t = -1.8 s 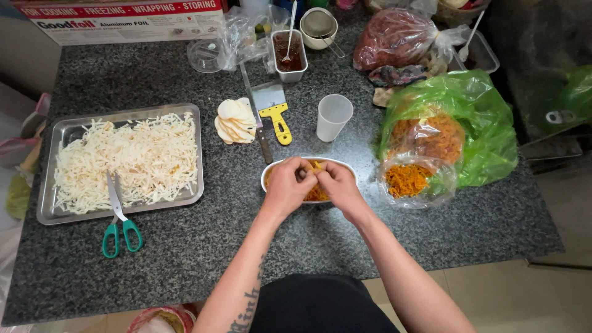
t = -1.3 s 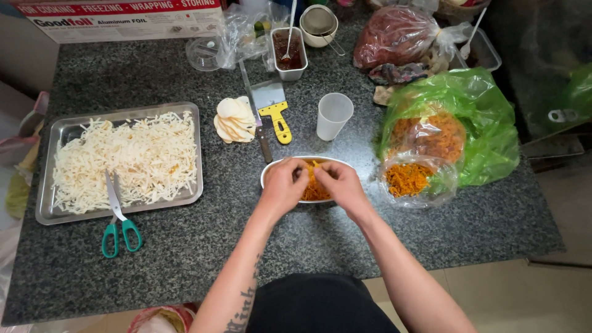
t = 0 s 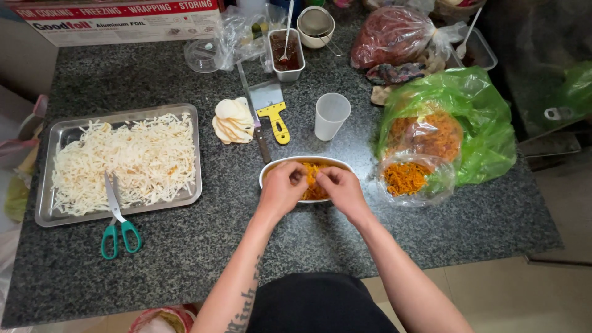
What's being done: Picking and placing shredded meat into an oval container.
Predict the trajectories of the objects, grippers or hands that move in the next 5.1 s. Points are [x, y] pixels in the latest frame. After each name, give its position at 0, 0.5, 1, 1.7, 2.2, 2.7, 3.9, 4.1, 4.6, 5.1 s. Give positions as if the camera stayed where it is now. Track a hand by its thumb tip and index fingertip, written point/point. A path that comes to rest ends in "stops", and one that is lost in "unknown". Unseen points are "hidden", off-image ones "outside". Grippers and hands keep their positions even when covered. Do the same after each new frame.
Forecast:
left hand: [307, 181]/[306, 175] [303, 176]/[301, 175] [310, 178]/[307, 174] [295, 178]/[299, 173] [295, 177]/[298, 173] [309, 179]/[309, 175] [302, 171]/[302, 171] [309, 180]/[306, 174] stops
right hand: [317, 176]/[314, 177] [318, 177]/[317, 175] [313, 179]/[312, 177] [323, 181]/[326, 176] [329, 175]/[321, 163] [315, 172]/[314, 167] [321, 168]/[318, 175] [322, 169]/[316, 175] [315, 176]/[314, 178] [316, 179]/[315, 175]

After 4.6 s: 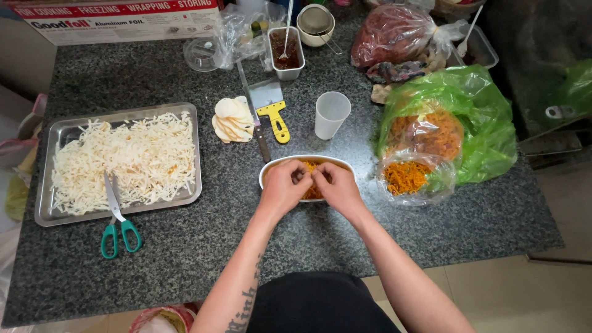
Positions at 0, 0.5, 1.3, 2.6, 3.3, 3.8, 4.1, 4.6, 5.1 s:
bunch of orange shredded meat: [310, 170] [309, 170] [310, 174] [313, 182] [310, 174] stops
left hand: [310, 178]/[307, 177] [308, 178]/[306, 176] [299, 177]/[296, 180] [317, 186]/[312, 178] [304, 173]/[307, 171] [306, 176]/[305, 172] [306, 180]/[303, 176] [297, 172]/[299, 172] [309, 179]/[305, 177]
right hand: [315, 175]/[313, 176] [315, 178]/[315, 173] [323, 175]/[324, 176] [326, 163]/[320, 153] [315, 171]/[314, 166] [315, 171]/[313, 170] [312, 177]/[311, 173] [324, 167]/[321, 169] [312, 178]/[312, 176]

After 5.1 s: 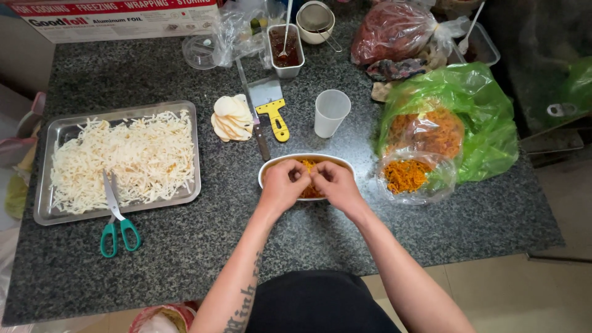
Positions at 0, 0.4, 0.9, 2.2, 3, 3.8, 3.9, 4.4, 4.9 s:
left hand: [309, 177]/[305, 175] [299, 175]/[297, 171] [309, 176]/[307, 172] [310, 179]/[306, 177] [310, 180]/[307, 176] [301, 172]/[300, 173] [307, 180]/[304, 174] [289, 170]/[287, 174] [290, 178]/[294, 170]
right hand: [312, 175]/[311, 174] [327, 165]/[323, 167] [316, 171]/[314, 176] [315, 178]/[316, 174] [319, 174]/[317, 173] [326, 169]/[324, 172] [323, 175]/[324, 174] [325, 173]/[326, 172] [399, 168]/[399, 159]

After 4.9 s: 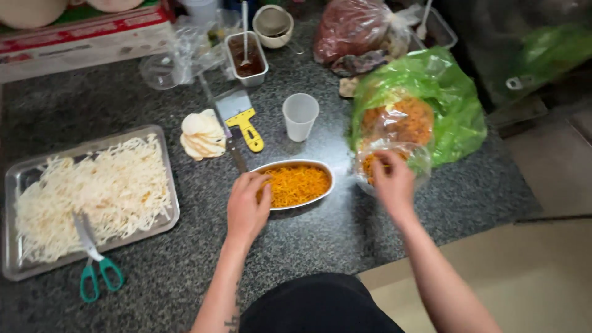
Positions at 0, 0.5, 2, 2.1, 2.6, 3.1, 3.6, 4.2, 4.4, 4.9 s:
bunch of orange shredded meat: hidden [353, 156] [302, 169] [302, 171] [298, 170] [288, 170] [290, 176] stops
left hand: [268, 189]/[271, 180] [267, 189]/[269, 181] [297, 174]/[299, 168] [292, 172]/[294, 168] [289, 173]/[289, 167] [281, 171]/[281, 164] [270, 167]/[270, 164] [279, 170]/[280, 164] [283, 175]/[283, 169] [284, 180]/[282, 176]
right hand: [375, 164]/[374, 155] [348, 170]/[353, 156] [309, 160]/[310, 156] [310, 159]/[314, 153] [307, 163]/[304, 157] [287, 179]/[287, 172] [302, 171]/[297, 165] [286, 174]/[286, 174] [287, 175]/[287, 175] [291, 181]/[290, 179]

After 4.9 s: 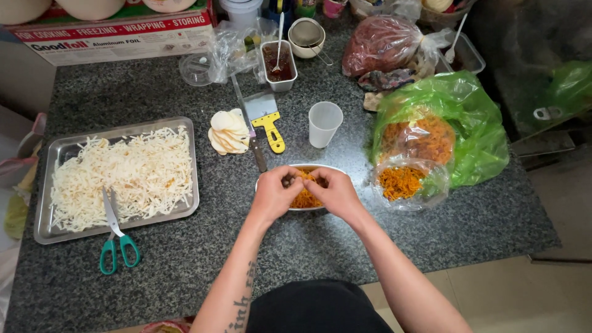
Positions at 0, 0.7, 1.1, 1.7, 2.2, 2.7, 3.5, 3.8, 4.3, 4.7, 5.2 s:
left hand: [302, 183]/[301, 179] [304, 187]/[301, 185] [287, 176]/[291, 173] [305, 188]/[304, 186] [306, 189]/[303, 185] [286, 178]/[289, 175] [299, 185]/[301, 184] [305, 187]/[307, 176] [302, 180]/[303, 180] [306, 184]/[305, 182] [299, 181]/[295, 186]
right hand: [308, 185]/[308, 183] [309, 185]/[310, 180] [326, 177]/[323, 177] [313, 186]/[311, 183] [310, 187]/[311, 183] [326, 179]/[325, 178] [318, 187]/[316, 176] [320, 179]/[314, 177] [312, 180]/[309, 184] stops

